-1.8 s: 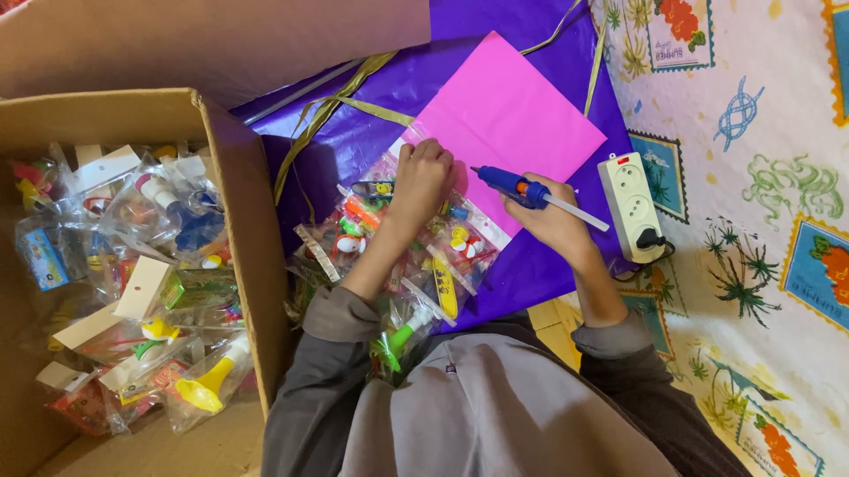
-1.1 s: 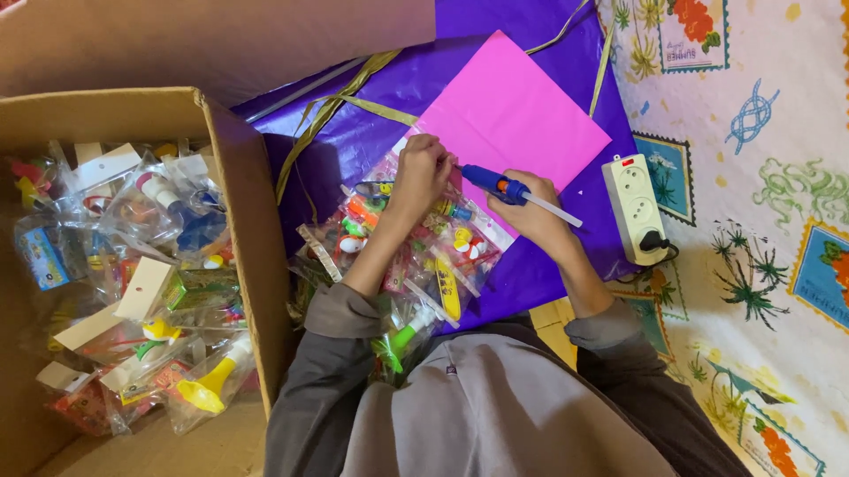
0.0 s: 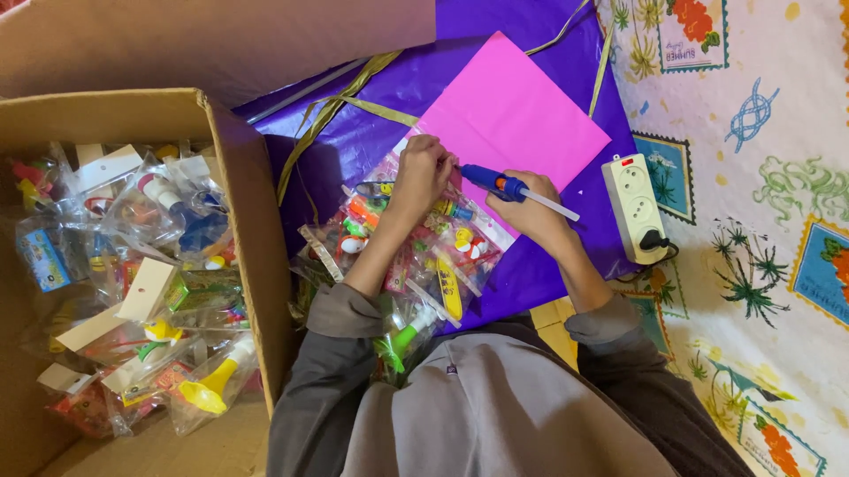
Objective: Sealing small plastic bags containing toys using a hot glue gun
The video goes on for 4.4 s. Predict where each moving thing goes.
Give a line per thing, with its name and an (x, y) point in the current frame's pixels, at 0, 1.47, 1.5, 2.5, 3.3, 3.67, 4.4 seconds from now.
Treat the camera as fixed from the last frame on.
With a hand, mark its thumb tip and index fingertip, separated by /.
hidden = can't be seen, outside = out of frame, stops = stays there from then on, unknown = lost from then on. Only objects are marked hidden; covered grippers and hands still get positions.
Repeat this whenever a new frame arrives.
blue hot glue gun: (499, 184) (498, 188) (502, 189) (532, 204) (508, 192) (507, 194) (502, 197)
left hand: (453, 160)/(449, 163) (457, 176)/(454, 173) (457, 177)/(455, 173) (460, 167)/(460, 161) stops
right hand: (488, 198)/(504, 201) (494, 198)/(511, 198) (499, 199)/(515, 199) (501, 212)/(515, 210) (490, 206)/(508, 206) stops

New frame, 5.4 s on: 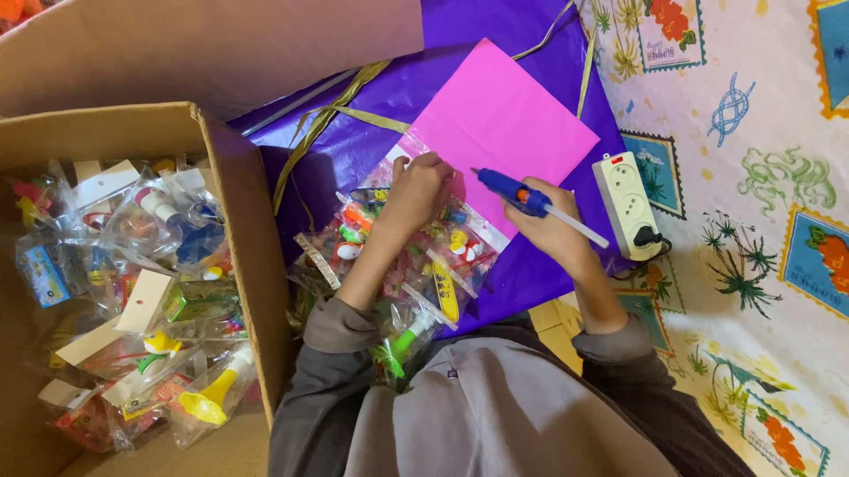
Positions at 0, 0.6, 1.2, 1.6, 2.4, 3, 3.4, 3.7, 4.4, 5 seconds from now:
blue hot glue gun: (517, 193) (528, 218) (539, 220) stops
left hand: (448, 187)/(451, 178) (440, 180)/(448, 175) (426, 171)/(425, 159) (424, 169)/(424, 159) (418, 167)/(421, 162) (419, 169)/(422, 164) (422, 168)/(424, 163) (412, 161)/(420, 154) (424, 163)/(422, 158) (424, 168)/(423, 157)
right hand: (505, 208)/(520, 210) (551, 247)/(544, 215) (524, 216)/(508, 184) (470, 191)/(446, 170) (462, 183)/(433, 162) (480, 198)/(451, 173) (483, 200)/(458, 180) (462, 185)/(443, 170) (469, 209)/(456, 185) (467, 197)/(449, 179)

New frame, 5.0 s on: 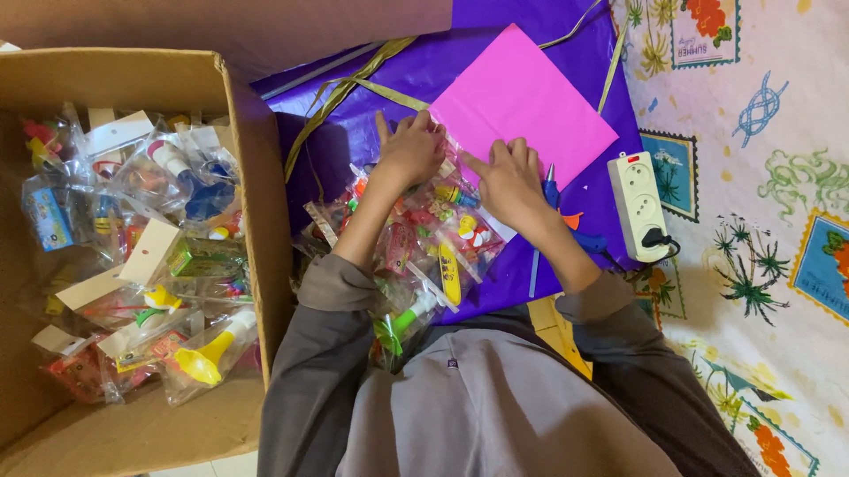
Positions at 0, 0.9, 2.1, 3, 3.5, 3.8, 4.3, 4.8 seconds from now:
bagged yellow toy trumpet: (206, 358) (206, 358) (206, 358) (206, 358) (206, 358) (215, 370) (203, 303) (227, 313)
bagged green toy box: (200, 258) (200, 258) (200, 258) (200, 258) (200, 258) (200, 258) (174, 257) (142, 288)
left hand: (441, 149)/(440, 138) (418, 126)/(424, 122) (440, 154)/(432, 144) (83, 418)/(52, 406) (108, 429)/(106, 427) (100, 439)/(117, 434) (87, 446)/(104, 446) (127, 415)/(110, 407)
right hand: (482, 180)/(466, 161) (501, 202)/(483, 188) (491, 197)/(476, 176) (278, 282)/(255, 278) (157, 370)/(138, 374) (218, 396)/(168, 407) (140, 310)/(124, 301) (140, 323)/(94, 313)

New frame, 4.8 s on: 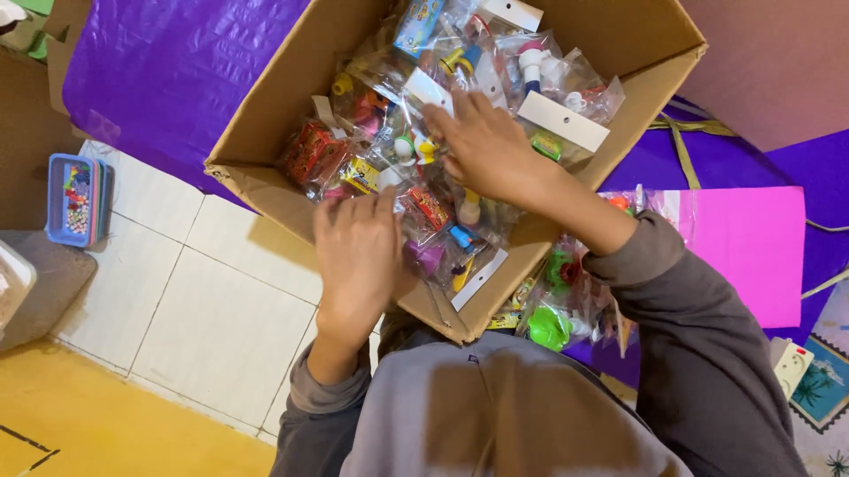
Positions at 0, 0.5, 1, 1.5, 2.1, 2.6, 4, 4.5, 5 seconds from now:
bagged yellow duck toy: (414, 143) (444, 138) (444, 138) (444, 138) (444, 138) (440, 137) (468, 123) (486, 139) (493, 173)
bagged yellow toy trumpet: (471, 199) (525, 209) (487, 176) (499, 196) (498, 200) (474, 186) (465, 191) (470, 213) (470, 213)
bagged red toy box: (427, 208) (510, 114) hidden hidden hidden hidden hidden hidden (468, 128)
left hand: (401, 211)/(390, 192) (490, 221)/(469, 152) (498, 237)/(485, 176) (508, 233)/(493, 201) (510, 238)/(487, 178) (503, 229)/(464, 177) (499, 208)/(443, 168) (486, 183)/(471, 166) (510, 196)/(481, 140)
right hand: (453, 151)/(432, 111) (515, 179)/(493, 171) (608, 193)/(577, 182) (626, 171)/(598, 152) (610, 155)/(580, 140) (484, 157)/(477, 136) (518, 121)/(510, 115) (521, 162)/(530, 137) (525, 186)/(527, 149)

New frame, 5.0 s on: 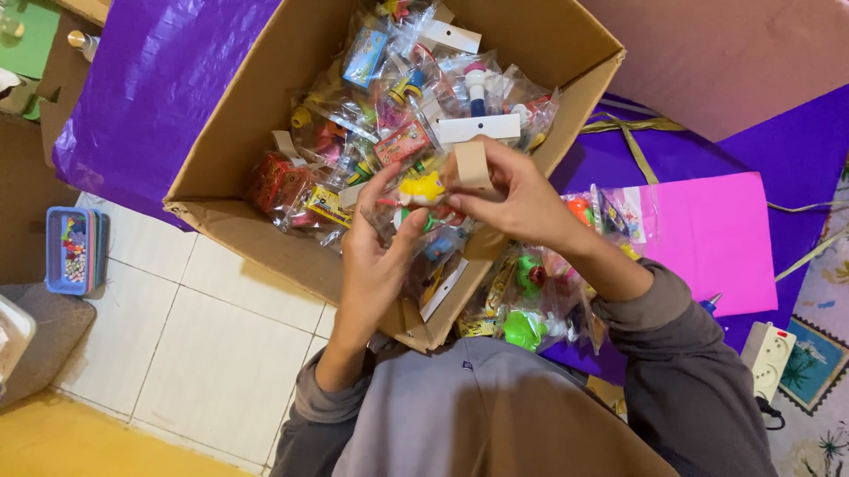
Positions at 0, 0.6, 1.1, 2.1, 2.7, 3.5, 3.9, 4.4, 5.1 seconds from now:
bagged yellow duck toy: (423, 193) (488, 238) (584, 282) (466, 289) (444, 284) (416, 243) (402, 245) (430, 225) (605, 322)
left hand: (425, 214)/(399, 166) (484, 267)/(471, 217) (573, 303)/(578, 261) (472, 282)/(459, 263) (440, 264)/(443, 264) (430, 268)/(398, 229) (421, 264)/(378, 223) (434, 269)/(348, 216) (631, 294)/(631, 279)
right hand: (451, 203)/(447, 170) (506, 217)/(501, 215) (619, 248)/(606, 242) (495, 253)/(483, 261) (449, 247)/(448, 244) (442, 233)/(442, 222) (454, 248)/(449, 203) (477, 249)/(465, 226) (610, 334)/(613, 325)

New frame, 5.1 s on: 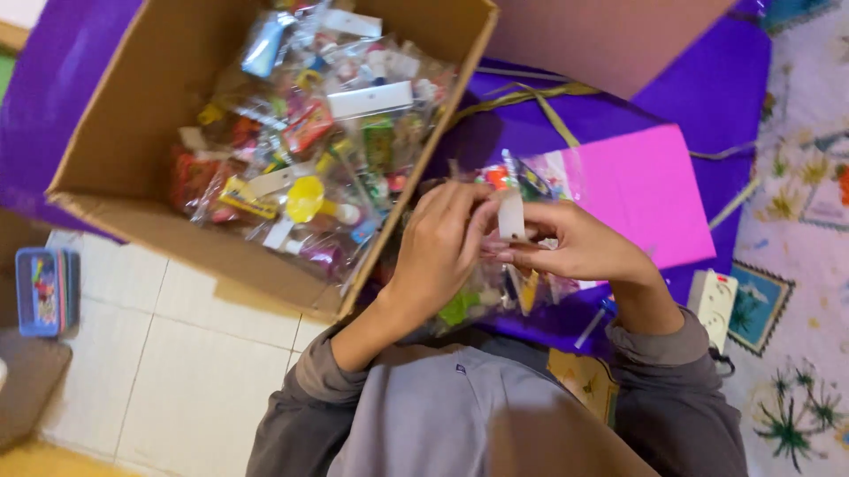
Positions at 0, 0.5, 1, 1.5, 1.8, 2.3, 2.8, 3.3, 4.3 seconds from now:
blue hot glue gun: (612, 305) (612, 305) (619, 287) (633, 262) (624, 235) (616, 233) (609, 232) stops
bagged yellow duck toy: (484, 241) (568, 200) (605, 193) (567, 206) (557, 211) (554, 213) (554, 216) (554, 205) (544, 208)
left hand: (499, 208)/(499, 194) (571, 157)/(568, 156) (628, 150)/(625, 145) (592, 184)/(604, 177) (584, 190)/(588, 184) (578, 192)/(583, 190) (575, 194)/(587, 191) (574, 188)/(594, 190) (569, 193)/(586, 193)
right hand: (500, 255)/(500, 245) (678, 273)/(693, 234) (649, 323)/(664, 291) (650, 277)/(659, 253) (642, 235)/(649, 230) (634, 232)/(642, 228) (624, 232)/(637, 229) (626, 230)/(643, 237) (622, 231)/(639, 241)

